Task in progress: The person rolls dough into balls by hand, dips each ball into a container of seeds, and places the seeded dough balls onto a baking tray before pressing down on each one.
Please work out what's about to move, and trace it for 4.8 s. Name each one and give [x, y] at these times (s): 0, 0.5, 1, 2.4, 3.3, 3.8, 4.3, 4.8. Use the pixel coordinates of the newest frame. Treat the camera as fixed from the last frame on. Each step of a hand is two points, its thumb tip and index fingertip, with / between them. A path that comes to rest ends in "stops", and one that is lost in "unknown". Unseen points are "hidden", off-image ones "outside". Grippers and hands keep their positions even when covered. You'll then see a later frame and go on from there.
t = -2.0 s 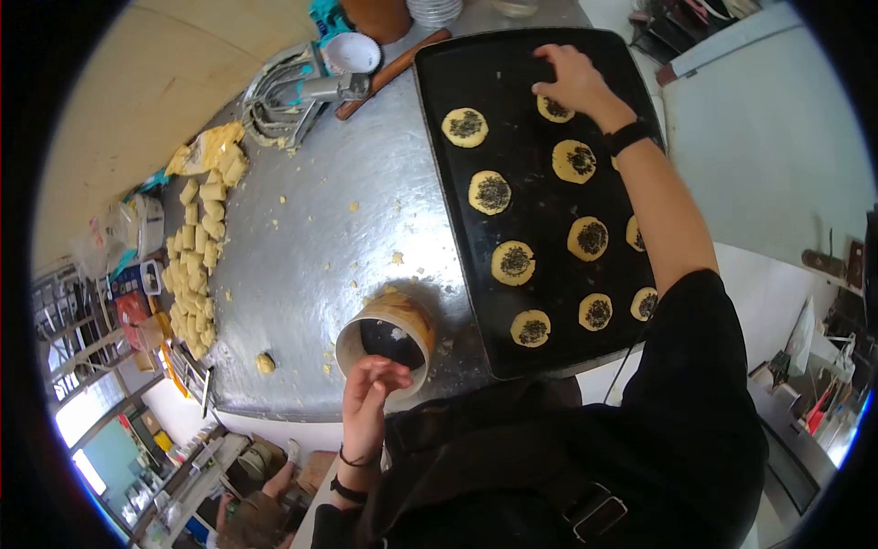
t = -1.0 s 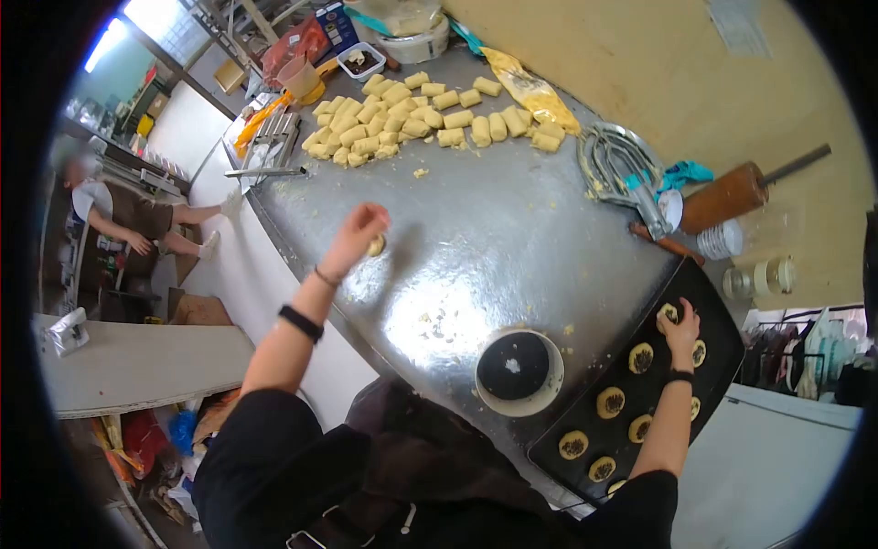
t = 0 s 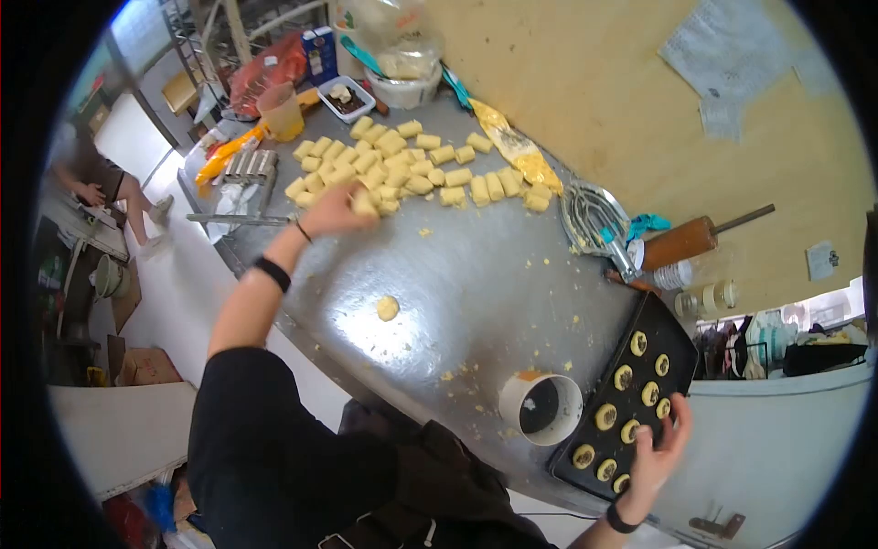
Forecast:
yellow dough ball: [362, 205] [425, 416] hidden [275, 545] outside [363, 525] [371, 489] [424, 522]
left hand: [369, 222]/[364, 199] [428, 384]/[464, 386] [378, 390]/[399, 391] outside/[215, 498] outside/[281, 469] [352, 524]/[351, 454] [354, 488]/[356, 426] [410, 513]/[411, 465]
right hand: [639, 426]/[672, 398] [425, 417]/[433, 381] [371, 432]/[366, 404] outside/[288, 488] outside outside/[395, 477] [375, 509]/[370, 421] [423, 540]/[418, 486]

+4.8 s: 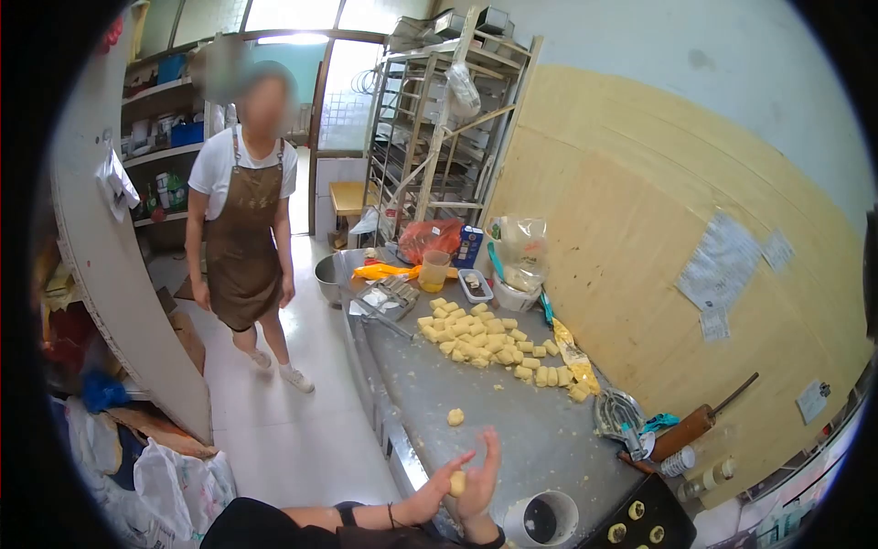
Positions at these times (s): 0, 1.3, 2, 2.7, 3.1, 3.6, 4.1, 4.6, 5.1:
yellow dough ball: [457, 483] [432, 539] [370, 505] [396, 510] [438, 508] [554, 522] [560, 523] outside outside
left hand: [452, 472]/[467, 448] [415, 516]/[433, 492] [334, 482]/[347, 418] [380, 493]/[412, 494] [432, 509]/[446, 497] [554, 525]/[561, 520] [570, 524]/[575, 519] [592, 529]/[592, 529] [589, 505]/[583, 509]
right hand: [463, 473]/[479, 438] outside/[425, 512] [396, 542]/[393, 476] [378, 517]/[409, 457] outside/[552, 521] outside outside/[637, 534] outside/[668, 540] outside/[680, 543]

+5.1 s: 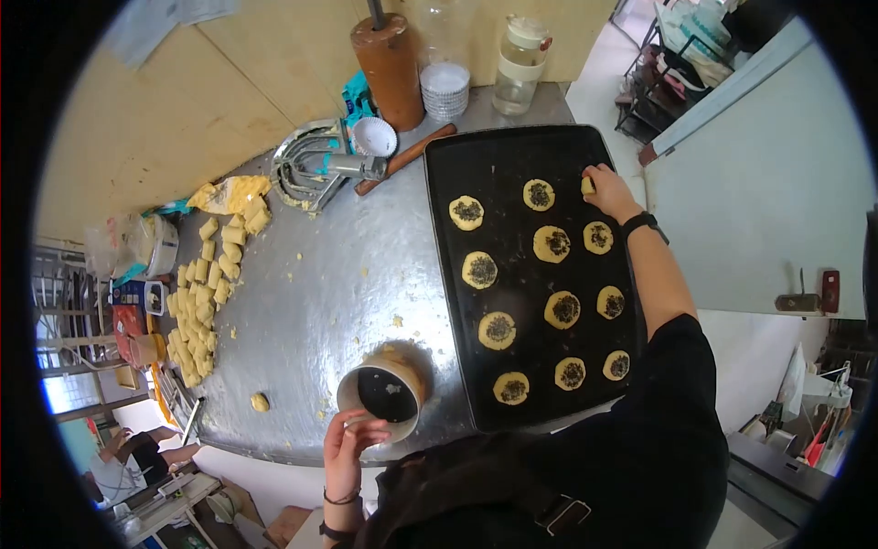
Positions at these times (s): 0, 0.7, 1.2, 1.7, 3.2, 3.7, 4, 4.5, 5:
yellow dough ball: hidden hidden [200, 287] [213, 251] hidden outside outside outside outside
left hand: [349, 426]/[362, 412] [333, 416]/[348, 401] [298, 414]/[307, 402] [245, 244]/[215, 229] [243, 499]/[249, 482] [220, 538]/[215, 499] outside/[287, 528] [317, 520]/[339, 513] [268, 541]/[274, 498]
right hand: [589, 197]/[588, 174] [578, 168]/[589, 139] [590, 187]/[615, 174] [640, 211]/[660, 177] [263, 518]/[248, 493] outside/[228, 539] outside outside/[307, 534] outside/[285, 517]

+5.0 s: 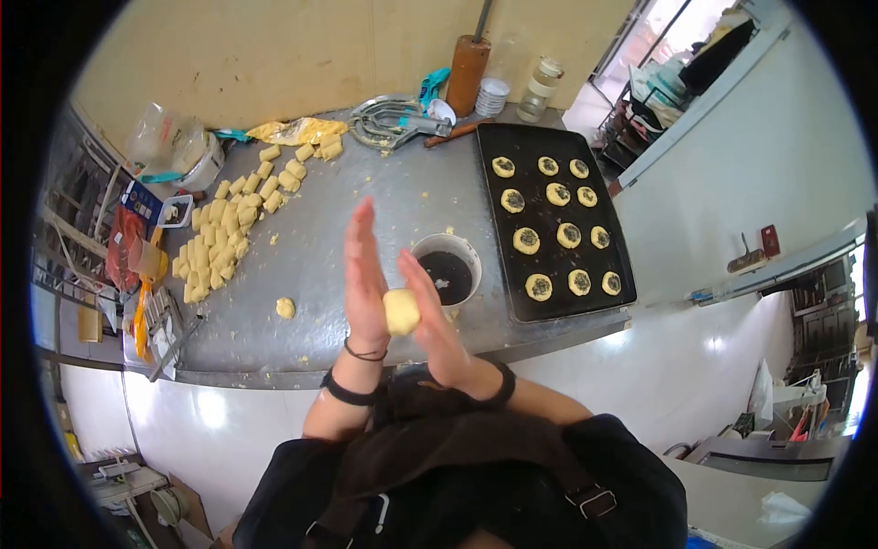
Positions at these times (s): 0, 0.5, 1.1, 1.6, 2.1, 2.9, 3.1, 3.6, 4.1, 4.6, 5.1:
yellow dough ball: [401, 312] [414, 313] [375, 338] [459, 341] [591, 242] [566, 140] [530, 123] [492, 195] [455, 263] [552, 114] [516, 132]
left hand: [390, 274]/[413, 229] [420, 328]/[412, 252] [394, 357]/[409, 282] [410, 341]/[425, 270] [526, 227]/[524, 190] [556, 134]/[549, 135] [527, 125]/[522, 120] [486, 203]/[477, 196] [449, 270]/[451, 260] [555, 131]/[543, 114] [515, 142]/[515, 128]
right hand: [435, 312]/[416, 254] [484, 286]/[462, 199] [420, 338]/[418, 252] [483, 308]/[479, 236] [598, 248]/[572, 194] [670, 196]/[657, 173] [680, 201]/[672, 189] [663, 187]/[653, 175] [666, 182]/[653, 165] [658, 182]/[647, 168] [652, 189]/[643, 183]

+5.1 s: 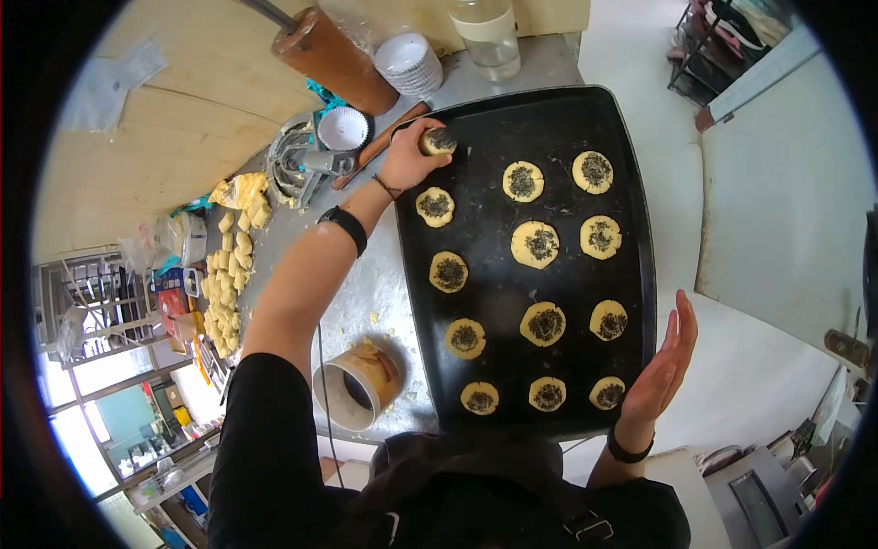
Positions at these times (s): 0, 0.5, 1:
left hand: [446, 158]/[439, 129] [440, 149]/[424, 101] [474, 132]/[464, 93]
right hand: [674, 368]/[686, 300] [663, 356]/[670, 289] [656, 348]/[661, 283]

